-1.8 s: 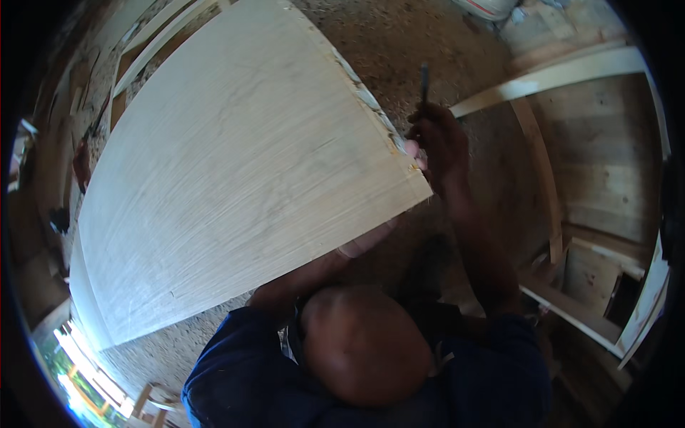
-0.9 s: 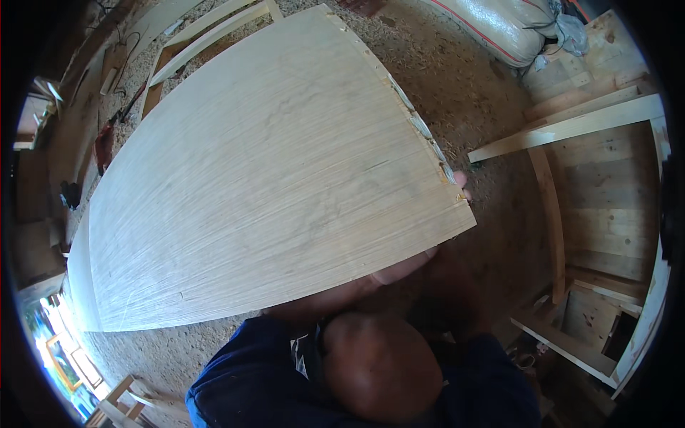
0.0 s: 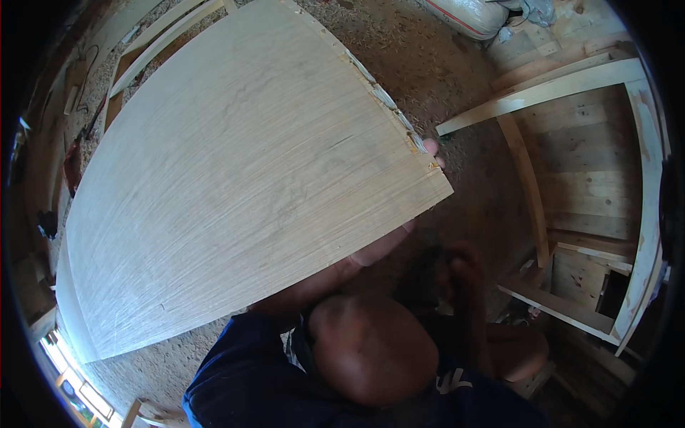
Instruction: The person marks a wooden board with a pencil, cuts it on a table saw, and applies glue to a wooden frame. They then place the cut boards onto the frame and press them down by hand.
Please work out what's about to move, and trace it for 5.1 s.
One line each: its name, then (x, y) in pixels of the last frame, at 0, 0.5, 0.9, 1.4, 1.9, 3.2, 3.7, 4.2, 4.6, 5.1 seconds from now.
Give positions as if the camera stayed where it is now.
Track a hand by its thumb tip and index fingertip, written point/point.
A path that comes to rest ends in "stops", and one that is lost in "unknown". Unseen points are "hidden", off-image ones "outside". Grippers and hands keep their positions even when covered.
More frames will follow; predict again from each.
large pale plywood board: (252, 177) (248, 182) (251, 184) (238, 184) (216, 184) (201, 180) (94, 106) hidden hidden hidden
dark pencil: hidden (361, 259) (379, 247) (439, 168) (349, 129) (410, 101) (498, 83) (498, 83) (498, 83) hidden
left hand: (371, 153)/(408, 140) (362, 153)/(410, 143) (371, 153)/(409, 144) (364, 168)/(398, 156) (334, 161)/(362, 161) (244, 271)/(234, 264) (69, 203)/(80, 181) unknown
right hand: (458, 256)/(445, 243) (409, 245)/(393, 233) (406, 256)/(395, 247) (455, 194)/(444, 179) (364, 166)/(371, 170) (379, 134)/(386, 126) (433, 173)/(438, 153) unknown

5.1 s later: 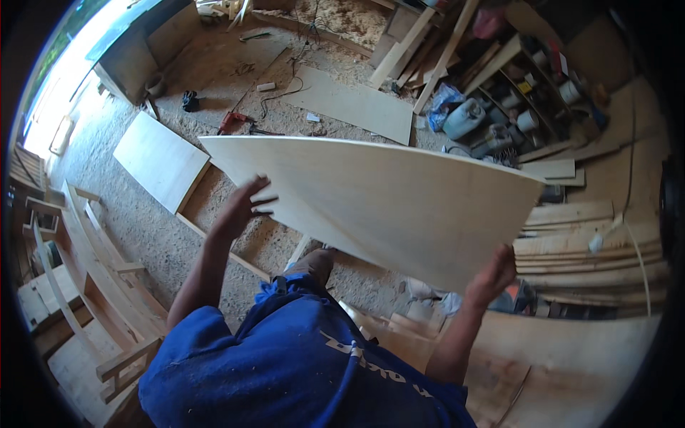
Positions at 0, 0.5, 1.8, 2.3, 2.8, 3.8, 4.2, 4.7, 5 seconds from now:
large pale plywood board: (391, 209) (442, 101) outside outside outside (120, 32) stops
left hand: (254, 175)/(267, 177) (302, 176)/(303, 179) (231, 81)/(230, 88) (184, 32)/(192, 42) (157, 15)/(156, 20) (116, 34)/(118, 36) (232, 17)/(232, 16) (229, 26)/(230, 28) (250, 13)/(252, 19)
right hand: (503, 246)/(491, 256) (568, 105)/(570, 111) outside outside outside outside (123, 14)/(121, 17) (154, 33)/(155, 35) (180, 38)/(182, 39)

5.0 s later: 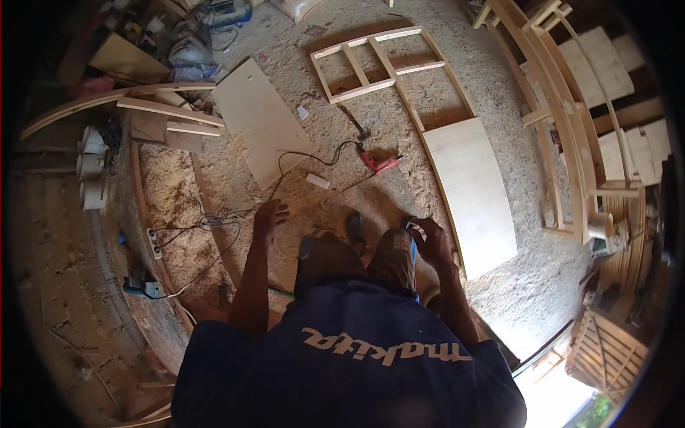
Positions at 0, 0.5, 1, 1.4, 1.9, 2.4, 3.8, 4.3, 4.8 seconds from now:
hammer with red and black handle: (353, 121) (352, 118) (355, 124) (401, 189) (385, 427) outside hidden hidden hidden
left hand: (278, 202)/(280, 200) (358, 231)/(330, 226) (350, 219)/(326, 208) (326, 243)/(319, 234) (326, 237)/(323, 230) (413, 386)/(422, 381) (438, 395)/(451, 407) (438, 393)/(450, 402) (436, 403)/(452, 403)
right hand: (415, 229)/(414, 220) (364, 144)/(367, 142) (368, 142)/(370, 137) (395, 206)/(398, 203) (385, 408)/(388, 403) outside outside (458, 422)/(454, 422) outside

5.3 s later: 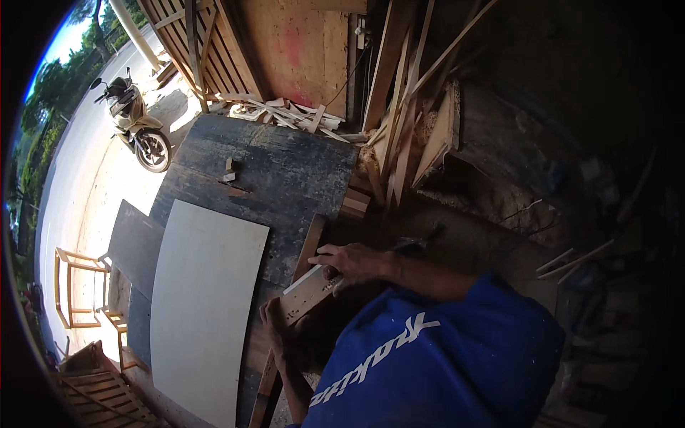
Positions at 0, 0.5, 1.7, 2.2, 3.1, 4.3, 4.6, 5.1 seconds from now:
large pale plywood board: (203, 310) (203, 310) (203, 310) (211, 306) (223, 310) (259, 286) (271, 275) (293, 246)
long wooden saw guide fence: (274, 358) (274, 358) (274, 358) (274, 358) (274, 358) (274, 358) (274, 358) (351, 353)
short flat wooden plank: (307, 293) (478, 128) hidden hidden hidden (491, 130) stops
left hand: (304, 316)/(278, 299) (414, 208)/(402, 195) (246, 340)/(247, 339) (179, 303)/(168, 307) (185, 294)/(171, 298) (230, 284)/(213, 292) (248, 281)/(221, 281) (356, 332)/(363, 351)
right hand: (336, 289)/(312, 258) (488, 145)/(497, 132) (257, 161)/(242, 151) (247, 176)/(242, 174) (276, 178)/(270, 168) (355, 233)/(355, 229) (364, 222)/(363, 218) (382, 146)/(380, 143)

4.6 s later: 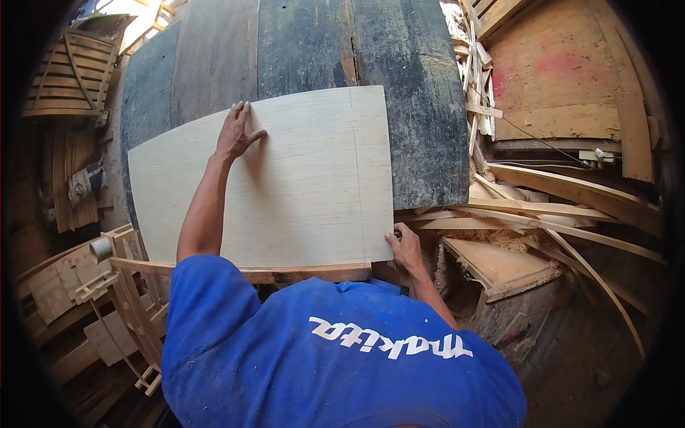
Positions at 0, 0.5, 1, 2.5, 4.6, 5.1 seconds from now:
large pale plywood board: (270, 180) (314, 198) (314, 198) (274, 222) (295, 250) (297, 219)
long wooden saw guide fence: (244, 275) (238, 266) (238, 275) (246, 260) (248, 262) (252, 251)
left hand: (263, 132)/(246, 103) (268, 267)/(255, 278) (303, 261)/(301, 262) (284, 248)/(290, 245) (292, 285)/(279, 266) (273, 264)/(258, 238)
right hand: (386, 235)/(391, 231) (481, 221)/(484, 216) (568, 157)/(567, 156) (392, 243)/(388, 239) (404, 251)/(406, 242) (409, 260)/(409, 253)

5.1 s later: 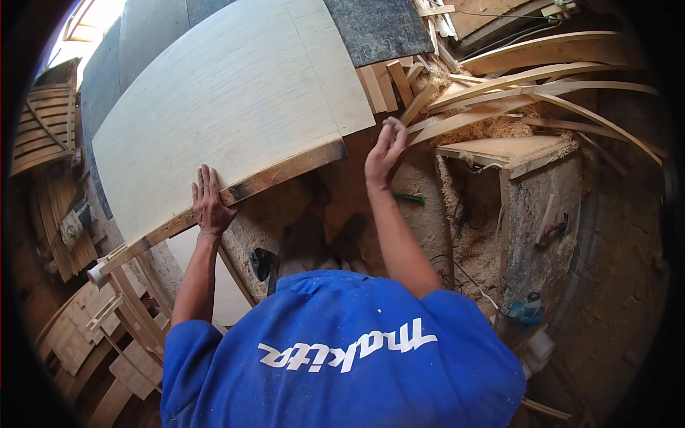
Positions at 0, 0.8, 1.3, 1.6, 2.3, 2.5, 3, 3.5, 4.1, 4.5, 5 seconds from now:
large pale plywood board: (236, 116) (215, 106) (206, 87) (200, 61) (184, 31) (182, 25) (174, 15) (177, 5) (177, 2) (169, 11) (174, 7)
long wooden saw guide fence: (217, 201) (198, 216) (188, 188) (176, 154) (166, 105) (163, 92) (160, 73) (162, 62) (161, 57) (151, 73) (154, 73)
left hand: (237, 201)/(209, 168) (233, 200)/(211, 171) (220, 170)/(199, 144) (208, 137)/(191, 113) (196, 94)/(177, 72) (194, 83)/(174, 62) (190, 67)/(171, 47) (186, 60)/(170, 40) (182, 55)/(165, 37) (176, 59)/(163, 41) (179, 69)/(164, 45)
right hand: (385, 126)/(383, 121) (240, 187)/(245, 162) (225, 151)/(233, 132) (215, 113)/(222, 99) (200, 68)/(207, 59) (196, 55)/(203, 47) (193, 38)/(200, 33) (190, 29)/(197, 26) (187, 24)/(192, 23) (179, 72)/(175, 63) (468, 114)/(466, 112)

